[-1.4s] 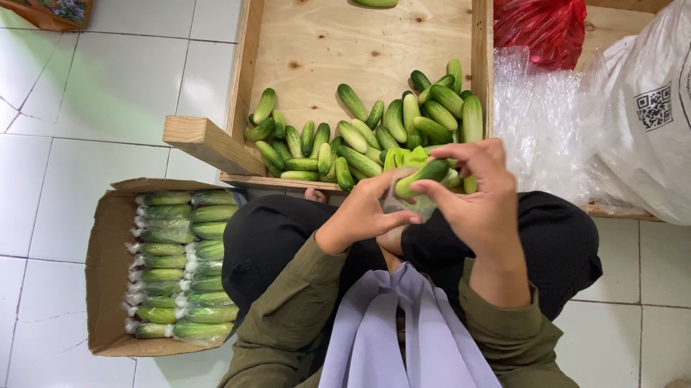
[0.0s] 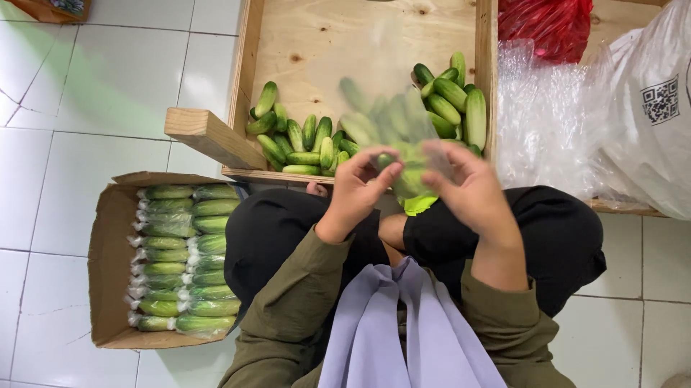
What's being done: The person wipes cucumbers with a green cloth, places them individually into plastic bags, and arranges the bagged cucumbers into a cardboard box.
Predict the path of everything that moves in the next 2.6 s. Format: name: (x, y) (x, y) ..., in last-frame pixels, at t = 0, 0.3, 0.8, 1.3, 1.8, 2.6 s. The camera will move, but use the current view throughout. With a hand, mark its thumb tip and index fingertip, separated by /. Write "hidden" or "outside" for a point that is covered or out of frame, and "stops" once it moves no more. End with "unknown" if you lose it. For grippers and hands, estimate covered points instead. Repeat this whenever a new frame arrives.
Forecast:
small green cucumber: (387, 166) (384, 170) (367, 162) (407, 189) (391, 177) (389, 170)
clear plastic bag: (387, 113) (385, 115) (377, 114) (453, 146) (413, 136) (366, 114)
left hand: (401, 167)/(398, 151) (389, 158)/(388, 144) (384, 154)/(378, 147) (424, 198)/(421, 180) (416, 179)/(415, 156) (382, 153)/(390, 149)
right hand: (414, 176)/(420, 145) (403, 194)/(404, 179) (416, 178)/(412, 176) (449, 162)/(449, 152) (494, 140)/(470, 131) (409, 181)/(413, 170)

